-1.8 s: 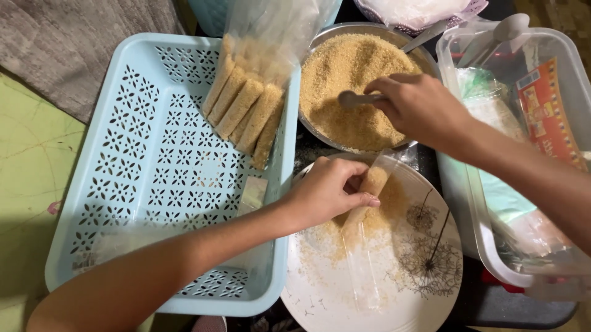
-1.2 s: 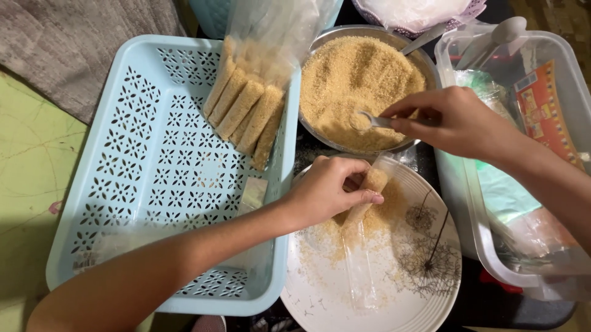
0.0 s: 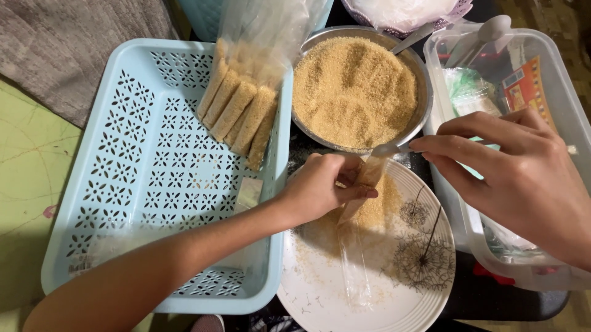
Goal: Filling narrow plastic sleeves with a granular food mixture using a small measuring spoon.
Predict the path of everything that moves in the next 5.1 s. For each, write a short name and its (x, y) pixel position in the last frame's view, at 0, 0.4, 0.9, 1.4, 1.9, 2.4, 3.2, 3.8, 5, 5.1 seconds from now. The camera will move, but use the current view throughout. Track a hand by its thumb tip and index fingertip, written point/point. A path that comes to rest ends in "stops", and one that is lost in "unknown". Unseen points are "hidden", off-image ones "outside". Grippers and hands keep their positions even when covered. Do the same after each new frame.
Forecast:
small grey measuring spoon: (409, 148) (380, 173) (359, 96) (393, 111) (424, 139) (409, 124) (400, 113) (414, 130) (366, 121) (366, 121)
narrow clear plastic sleeve: (364, 185) (355, 200) (359, 191) (358, 190) (363, 188) (362, 187) (360, 181) (361, 178) (372, 159) (369, 162)
left hand: (376, 196)/(361, 194) (375, 195)/(373, 183) (372, 196)/(366, 185) (375, 194)/(370, 185) (379, 196)/(369, 189) (375, 194)/(369, 187) (374, 181)/(371, 178) (374, 182)/(375, 169) (382, 192)/(377, 180) (380, 191)/(384, 175)
right hand: (431, 147)/(416, 146) (386, 179)/(375, 168) (365, 97)/(360, 96) (395, 117)/(386, 109) (425, 144)/(411, 130) (410, 128)/(401, 119) (402, 119)/(392, 109) (412, 136)/(400, 129) (394, 127)/(396, 114) (390, 125)/(393, 115)

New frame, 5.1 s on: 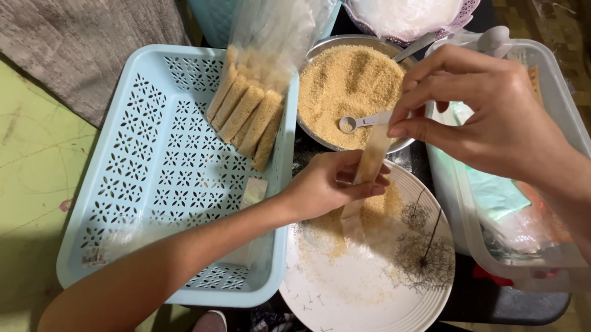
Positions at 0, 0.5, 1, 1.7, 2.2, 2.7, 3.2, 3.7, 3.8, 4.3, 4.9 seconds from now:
narrow clear plastic sleeve: (371, 163) (362, 169) (368, 146) (374, 153) (343, 171) (336, 176) (334, 179) (325, 171) (320, 169) (313, 140) (311, 140)
left hand: (381, 192)/(386, 177) (381, 186)/(388, 178) (377, 186)/(388, 177) (379, 173)/(391, 139) (354, 145)/(362, 167) (354, 137)/(366, 155) (363, 142)/(369, 156) (363, 144)/(356, 167) (363, 143)/(356, 163) (361, 121)/(357, 135) (350, 111)/(351, 131)
right hand: (392, 128)/(394, 119) (368, 130)/(360, 138) (394, 63)/(373, 75) (369, 153)/(364, 155) (392, 119)/(411, 117) (378, 142)/(360, 114) (369, 154)/(362, 136) (381, 139)/(368, 108) (382, 144)/(363, 115) (393, 128)/(373, 87) (397, 123)/(367, 115)

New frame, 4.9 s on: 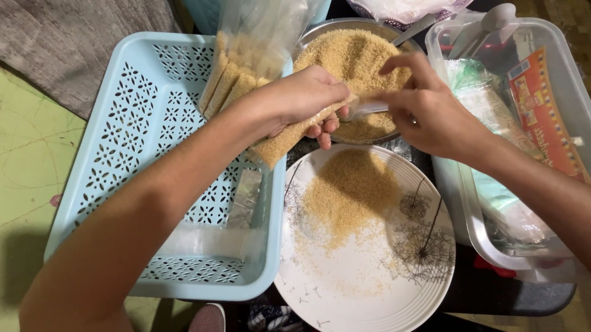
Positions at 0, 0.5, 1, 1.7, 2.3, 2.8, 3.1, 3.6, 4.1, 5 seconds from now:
narrow clear plastic sleeve: (305, 126) (308, 122) (317, 111) (353, 139) (379, 132) (401, 110) (348, 42) (181, 75) (205, 60) (205, 60)
left hand: (344, 95)/(345, 116) (348, 88)/(350, 109) (363, 69)/(361, 95) (362, 91)/(381, 130) (387, 173)/(395, 168) (390, 182)/(399, 174) (395, 207)/(380, 212) (389, 186)/(377, 190) (385, 162)/(369, 181) (331, 195)/(351, 193)
right hand: (394, 107)/(363, 100) (396, 103)/(368, 83) (369, 104)/(389, 64) (389, 78)/(369, 51) (411, 94)/outside (428, 37)/(427, 48) outside (181, 25)/(173, 35) (257, 8)/outside (385, 185)/(377, 184)

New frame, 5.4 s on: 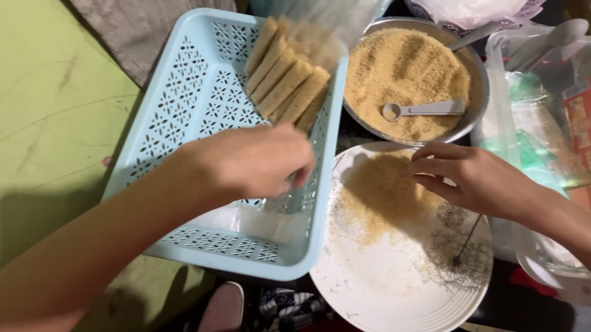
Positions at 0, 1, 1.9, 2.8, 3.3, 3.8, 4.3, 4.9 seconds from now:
narrow clear plastic sleeve: hidden (301, 202) (382, 200) (436, 168) (445, 186) (424, 213) (424, 201) (431, 201)
left hand: (273, 180)/(287, 195) (299, 196)/(288, 198) (398, 208)/(392, 189) (469, 158)/(446, 161) (458, 184)/(459, 180) (426, 166)/(439, 151) (426, 166)/(436, 158) (426, 175)/(433, 155)
right hand: (419, 182)/(400, 170) (421, 179)/(407, 171) (414, 189)/(404, 190) (522, 83)/(523, 79) (482, 109)/(479, 109) (430, 155)/(433, 132) (439, 146)/(440, 125) (433, 151)/(436, 118)

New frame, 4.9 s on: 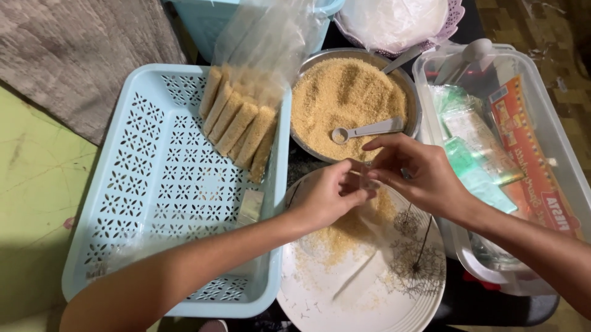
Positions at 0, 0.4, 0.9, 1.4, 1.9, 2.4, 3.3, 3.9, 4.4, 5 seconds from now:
small grey measuring spoon: (368, 130) (368, 130) (368, 130) (368, 130) (361, 132) (370, 73) (350, 119) (381, 132) (394, 142) (405, 162)
narrow clear plastic sleeve: (374, 221) (357, 230) (356, 229) (358, 232) (358, 247) (351, 244) (352, 241) (346, 238) (343, 230) (344, 225)
left hand: (368, 197)/(372, 178) (374, 201)/(371, 184) (379, 207)/(373, 186) (369, 213)/(371, 195) (371, 223)/(370, 206) (369, 219)/(368, 209) (368, 215)/(366, 205) (365, 210)/(364, 200) (358, 201)/(360, 195) (353, 207)/(358, 194)
right hand: (370, 175)/(366, 146) (388, 150)/(384, 145) (376, 183)/(373, 175) (371, 191)/(371, 187) (369, 132)/(376, 121) (382, 78)/(383, 77) (368, 106)/(355, 114) (384, 139)/(380, 129) (396, 146)/(386, 133) (412, 168)/(396, 152)

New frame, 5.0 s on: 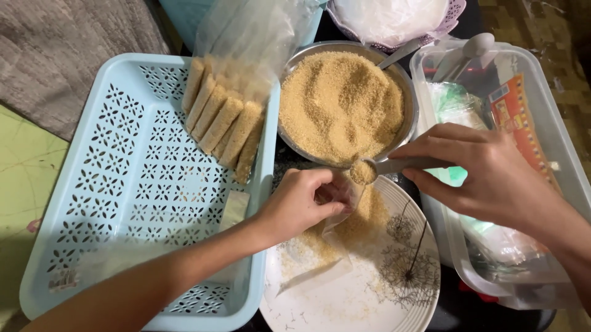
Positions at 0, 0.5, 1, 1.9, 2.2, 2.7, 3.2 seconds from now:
small grey measuring spoon: (402, 165) (395, 165) (386, 169) (386, 134) (399, 154) (384, 168) (383, 136)
right hand: (409, 171)/(392, 154) (405, 169)/(393, 156) (406, 168)/(393, 163) (385, 140)/(379, 129) (403, 161)/(390, 147) (396, 168)/(385, 162) (399, 143)/(390, 131)

